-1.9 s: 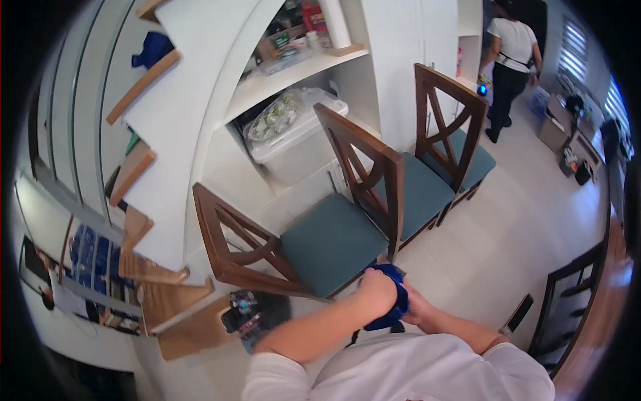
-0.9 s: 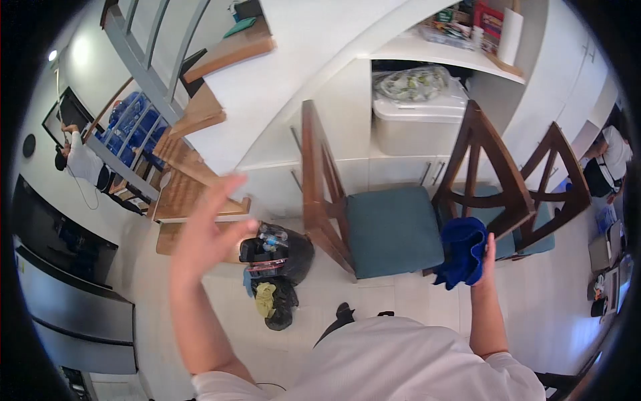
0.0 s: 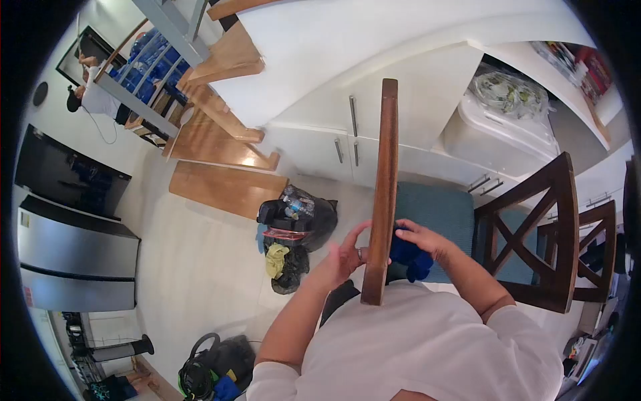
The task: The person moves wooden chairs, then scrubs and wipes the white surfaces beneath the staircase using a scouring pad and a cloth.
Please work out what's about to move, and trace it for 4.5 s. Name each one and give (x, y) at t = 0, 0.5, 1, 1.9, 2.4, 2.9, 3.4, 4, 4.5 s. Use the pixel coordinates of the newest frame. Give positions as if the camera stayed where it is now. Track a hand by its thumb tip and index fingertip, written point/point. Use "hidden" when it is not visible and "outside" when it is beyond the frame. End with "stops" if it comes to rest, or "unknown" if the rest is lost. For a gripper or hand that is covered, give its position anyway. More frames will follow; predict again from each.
wooden chair with teal seat: (411, 213) (411, 213) (411, 213) (411, 213) (415, 224) (413, 226) (399, 249) (384, 289) (393, 327)
blue cloth: (411, 255) (373, 256) (399, 314) (451, 208) (389, 242) (385, 253) (363, 274) (342, 316) (354, 370)
left hand: (344, 243)/(376, 225) (351, 217)/(363, 222) (341, 110)/(358, 115) (365, 106)/(387, 102) (375, 72)/(399, 107) (372, 76)/(392, 115) (374, 94)/(391, 141) (384, 165)/(391, 221) (396, 304)/(395, 331)
right hand: (397, 231)/(391, 227) (391, 263)/(384, 253) (383, 309)/(402, 287) (474, 190)/(471, 183) (393, 210)/(391, 208) (382, 216)/(385, 217) (364, 244)/(371, 241) (349, 292)/(356, 287) (358, 352)/(364, 342)

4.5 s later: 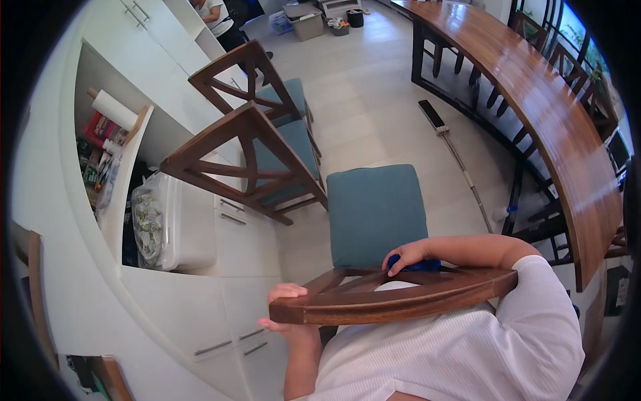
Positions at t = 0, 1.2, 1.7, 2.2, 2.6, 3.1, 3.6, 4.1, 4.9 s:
wooden chair with teal seat: (376, 241) (406, 223) stops
wooden chair with teal seat: (262, 168) (262, 168) (262, 168) (262, 168) (258, 162) (260, 164) (273, 151) (291, 140) (311, 128)
blue cloth: (415, 265) (457, 160) (332, 188) (287, 145) (277, 140) (265, 132) (295, 120) (324, 104) (369, 89)
left hand: (253, 322)/(296, 299) outside/(328, 377) outside/(179, 390) (139, 198)/(146, 190) (156, 172)/(171, 161) (156, 162)/(173, 160) (170, 132)/(187, 133) (193, 113)/(210, 115) (246, 84)/(246, 79)
right hand: (390, 278)/(384, 273) (433, 170)/(419, 161) (310, 204)/(300, 188) (269, 144)/(275, 127) (267, 132)/(272, 127) (265, 119)/(271, 117) (300, 100)/(304, 99) (327, 83)/(332, 86) (376, 62)/(379, 67)

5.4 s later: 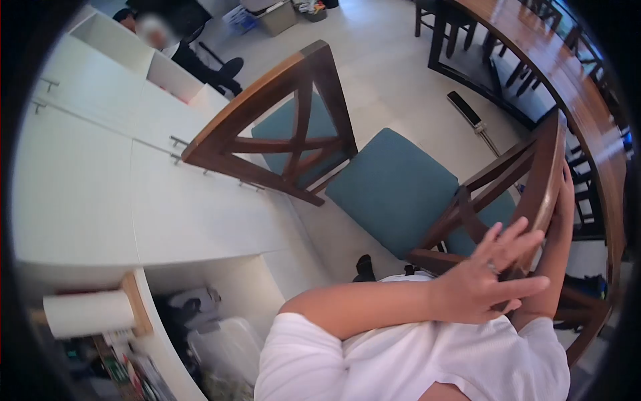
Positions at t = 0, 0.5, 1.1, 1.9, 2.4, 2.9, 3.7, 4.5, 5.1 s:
wooden chair with teal seat: (421, 206) (425, 211) (423, 223) (442, 202) (452, 188) stops
wooden chair with teal seat: (290, 142) (290, 142) (290, 142) (290, 142) (290, 142) (299, 140) (303, 97) (351, 63) (351, 63)
blue cloth: (543, 224) (545, 275) (541, 264) (557, 216) (591, 158) (349, 87) (366, 50) (412, 63) (431, 113)
left hand: (510, 304)/(543, 286) (507, 326)/(549, 313) (373, 144)/(369, 142) (346, 152)/(344, 151) (288, 187)/(285, 188) (279, 187)/(273, 184) (291, 138)/(300, 141) (330, 121)/(325, 133) (394, 127)/(441, 127)
right hand: (556, 164)/(550, 154) (565, 240)/(556, 219) (552, 232)/(548, 214) (566, 188)/(559, 183) (582, 132)/(588, 121) (335, 93)/(332, 65) (353, 46)/(353, 29) (409, 43)/(418, 43) (444, 97)/(457, 93)

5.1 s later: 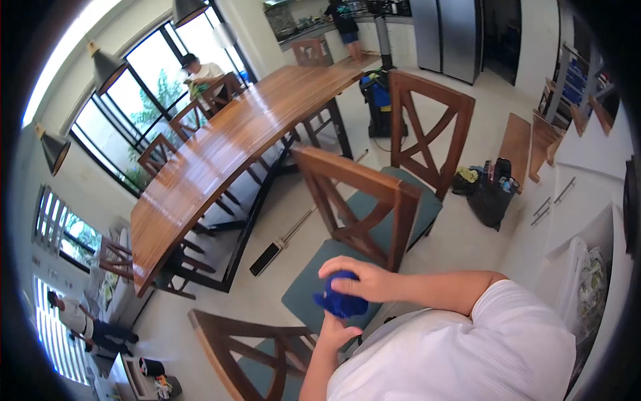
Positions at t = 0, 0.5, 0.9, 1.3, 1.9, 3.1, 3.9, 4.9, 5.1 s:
blue cloth: (342, 297) (504, 171) (540, 161) (548, 143) (569, 138) (560, 85) (591, 147) (574, 163) (571, 140)
dark green scouring pad: hidden hidden hidden (565, 152) hidden (605, 142) (609, 149) (575, 138) (572, 136)
left hand: (358, 324)/(341, 287) (509, 179)/(492, 153) (539, 144)/(537, 143) (548, 127)/(548, 130) (568, 109)/(570, 117) (561, 82)/(567, 92) (593, 151)/(593, 151) (575, 153)/(578, 160) (570, 135)/(573, 137)
right hand: (335, 288)/(323, 277) (519, 156)/(494, 154) (552, 156)/(539, 153) (562, 147)/(551, 144) (581, 156)/(574, 148) (599, 140)/(608, 144) (607, 142)/(613, 146) (575, 140)/(577, 136) (574, 139)/(575, 133)

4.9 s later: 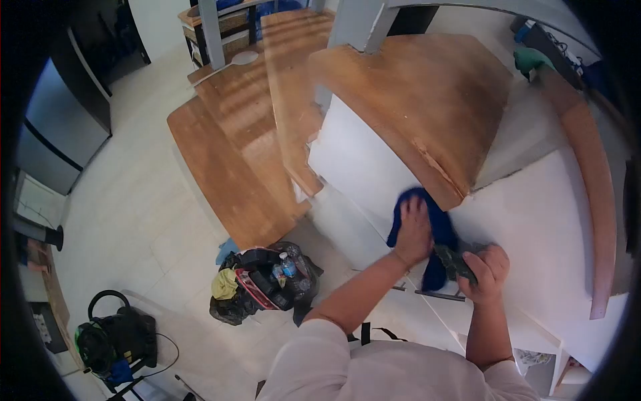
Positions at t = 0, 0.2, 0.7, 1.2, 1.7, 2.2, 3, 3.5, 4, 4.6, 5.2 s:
blue cloth: (426, 231) (351, 139) (349, 156) (351, 175) (335, 181) (311, 256) (300, 233) (302, 237) (298, 241) (302, 231) (359, 198)
dark green scouring pad: (456, 264) (440, 256) (402, 234) (378, 234) (357, 226) (331, 241) (352, 168) (350, 117) (351, 139) (350, 125) (404, 181)
left hand: (408, 194)/(411, 182) (346, 134)/(347, 117) (355, 150)/(370, 138) (366, 165)/(380, 159) (342, 193)/(360, 190) (324, 212)/(343, 204) (315, 208)/(311, 201) (322, 221)/(315, 207) (319, 220)/(314, 210) (326, 224)/(308, 185) (378, 193)/(372, 171)
right hand: (456, 268)/(466, 255) (448, 254)/(450, 241) (407, 243)/(407, 225) (386, 231)/(392, 214) (382, 203)/(375, 196) (341, 224)/(367, 184) (346, 186)/(337, 161) (341, 150)/(331, 126) (353, 175)/(341, 150) (344, 161)/(335, 134) (407, 212)/(395, 182)

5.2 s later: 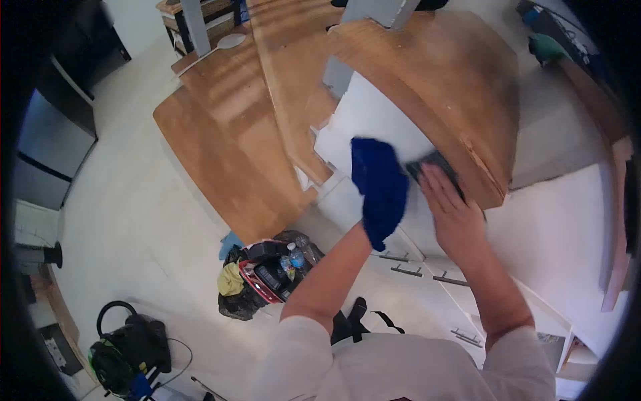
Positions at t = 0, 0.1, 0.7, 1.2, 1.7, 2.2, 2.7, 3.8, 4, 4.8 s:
blue cloth: (380, 188) (401, 169) (408, 164) (393, 149) (350, 199) (340, 205) (328, 217) (377, 178) (368, 125) (377, 137)
dark green scouring pad: (435, 173) (458, 191) (463, 197) (458, 194) (371, 161) (378, 123) (383, 110) (450, 211) (467, 222) (462, 214)
left hand: (400, 182)/(393, 159) (411, 168)/(418, 148) (427, 130)/(416, 108) (408, 129)/(395, 106) (342, 174)/(343, 156) (333, 191)/(330, 176) (322, 206)/(320, 192) (367, 176)/(379, 159) (366, 114)/(380, 93) (397, 126)/(383, 107)
right hand: (438, 206)/(425, 174) (451, 218)/(440, 188) (453, 218)/(451, 193) (446, 217)/(444, 189) (371, 179)/(358, 158) (380, 152)/(364, 126) (376, 141)/(362, 112) (438, 235)/(426, 208) (459, 240)/(451, 214) (452, 233)/(447, 209)

